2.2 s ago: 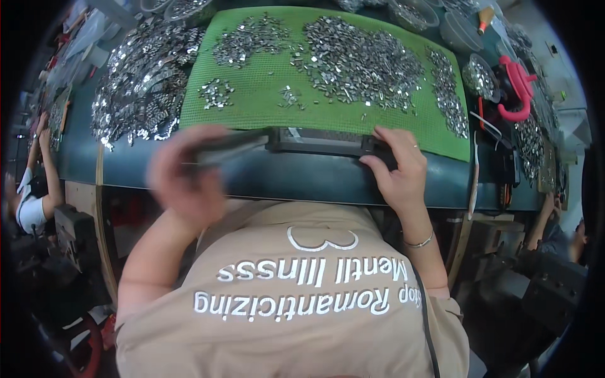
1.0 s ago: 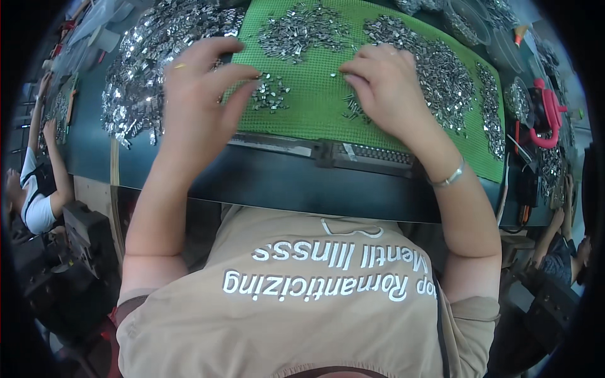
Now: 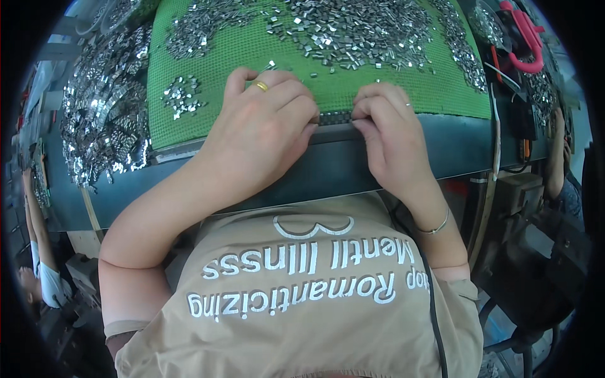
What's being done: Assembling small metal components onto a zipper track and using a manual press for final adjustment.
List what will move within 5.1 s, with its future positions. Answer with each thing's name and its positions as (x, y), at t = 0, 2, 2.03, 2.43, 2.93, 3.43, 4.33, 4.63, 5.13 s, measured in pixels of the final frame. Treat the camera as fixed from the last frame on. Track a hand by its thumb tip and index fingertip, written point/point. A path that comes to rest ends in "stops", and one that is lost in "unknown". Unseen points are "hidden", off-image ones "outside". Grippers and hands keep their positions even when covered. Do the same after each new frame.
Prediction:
left hand: (297, 127)/(306, 118) (215, 70)/(217, 65) (218, 69)/(221, 64) (222, 66)/(225, 64) (232, 70)/(232, 62) (283, 135)/(290, 122) (201, 95)/(205, 84) (204, 88)/(205, 78) (215, 89)/(213, 82)
right hand: (359, 122)/(358, 115) (271, 49)/(264, 52) (274, 49)/(267, 53) (271, 51)/(265, 53) (329, 126)/(325, 119) (320, 123)/(321, 116) (249, 82)/(242, 88) (248, 78)/(239, 83) (253, 72)/(248, 72)

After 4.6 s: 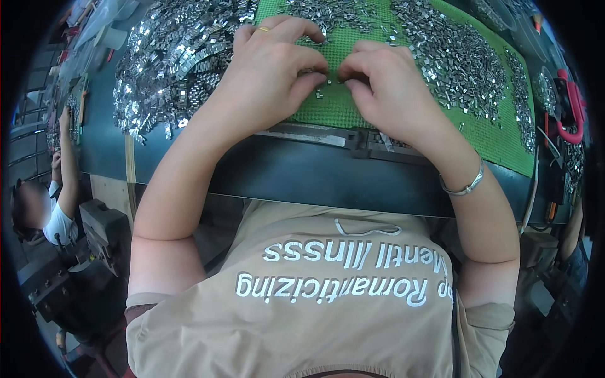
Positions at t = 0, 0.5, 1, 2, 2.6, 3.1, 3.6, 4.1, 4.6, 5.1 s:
left hand: (312, 76)/(316, 67) (324, 82)/(324, 74) (329, 99)/(332, 92) (369, 151)/(394, 135) (301, 98)/(307, 88) (308, 102)/(308, 94) (299, 106)/(306, 98) (300, 100)/(305, 98) (391, 134)/(398, 126) (403, 144)/(411, 140)
right hand: (356, 84)/(345, 84) (360, 79)/(355, 77) (363, 77)/(364, 76) (420, 143)/(424, 140) (349, 87)/(339, 85) (348, 88)/(344, 84) (363, 86)/(354, 90) (344, 90)/(339, 91) (442, 142)/(444, 139) (428, 152)/(428, 147)

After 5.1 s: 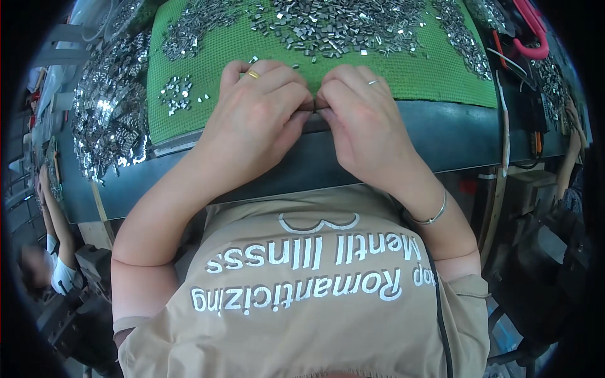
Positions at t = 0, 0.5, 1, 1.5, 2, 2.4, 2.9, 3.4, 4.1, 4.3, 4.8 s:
left hand: (296, 116)/(299, 109) (214, 86)/(216, 75) (256, 94)/(256, 83) (293, 118)/(300, 109) (301, 115)/(299, 92) (232, 45)/(231, 14) (407, 54)/(414, 45) (407, 51)/(407, 46) (411, 64)/(402, 58) (330, 93)/(330, 81) (305, 114)/(310, 107)
right hand: (331, 114)/(326, 109) (329, 115)/(328, 112) (333, 113)/(330, 107) (330, 113)/(327, 106) (382, 94)/(379, 83) (412, 91)/(410, 82) (436, 68)/(432, 60) (427, 63)/(426, 63) (441, 83)/(438, 81) (382, 107)/(382, 106) (342, 112)/(337, 104)

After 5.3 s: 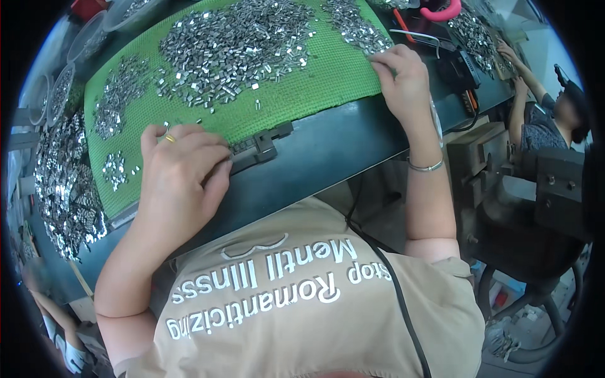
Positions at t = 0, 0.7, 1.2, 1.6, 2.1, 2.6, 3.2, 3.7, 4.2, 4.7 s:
left hand: (217, 164)/(219, 156) (220, 164)/(223, 128) (221, 128)/(213, 122) (209, 144)/(208, 140) (198, 142)/(196, 133) (200, 143)/(198, 138) (214, 162)/(212, 153) (217, 159)/(209, 149) (208, 122)/(206, 118) (206, 134)/(205, 126)
right hand: (375, 63)/(372, 58) (332, 81)/(337, 80) (322, 92)/(321, 90) (271, 140)/(268, 136) (254, 142)/(265, 130) (230, 111)/(238, 112) (252, 165)/(236, 149) (250, 100)/(251, 100) (238, 148)/(238, 142) (240, 147)/(241, 142)

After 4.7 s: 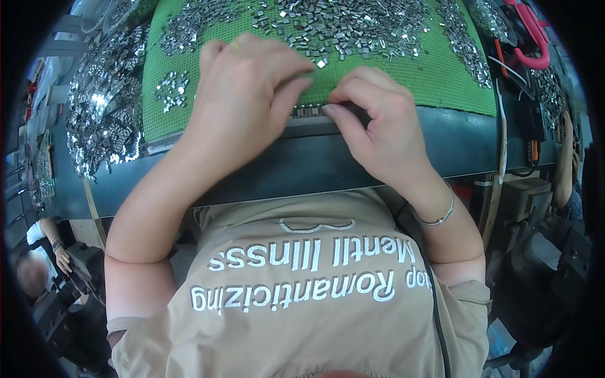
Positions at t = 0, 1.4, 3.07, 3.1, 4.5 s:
left hand: (297, 84)/(300, 74) (283, 126)/(287, 108) (270, 118)/(283, 87) (271, 118)/(284, 85) (272, 132)/(281, 113)
right hand: (332, 110)/(334, 105) (342, 110)/(345, 104) (345, 107)/(346, 100) (346, 110)/(346, 101) (351, 108)/(354, 106)

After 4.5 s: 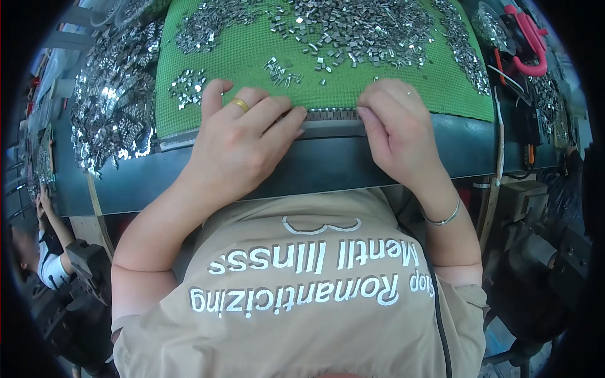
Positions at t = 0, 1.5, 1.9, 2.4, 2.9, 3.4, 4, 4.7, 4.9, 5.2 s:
long dark metal assembly jig: (310, 124) (310, 124) (310, 124) (310, 124) (332, 125) (334, 135) (333, 125) (343, 124) (344, 121) (348, 121)
left hand: (287, 131)/(297, 114) (280, 121)/(290, 109) (282, 116)/(289, 82) (192, 151)/(172, 127) (325, 158)/(332, 118) (325, 149)/(335, 117) (363, 77)/(361, 74) (343, 121)/(345, 113) (339, 122)/(343, 114) (334, 131)/(350, 114)
right hand: (363, 112)/(365, 110) (369, 141)/(361, 111) (375, 138)/(380, 103) (400, 136)/(404, 106) (399, 120)/(399, 110) (393, 79)/(393, 71) (404, 69)/(401, 70) (394, 83)/(397, 85) (396, 82)/(397, 83) (395, 76)/(395, 76)

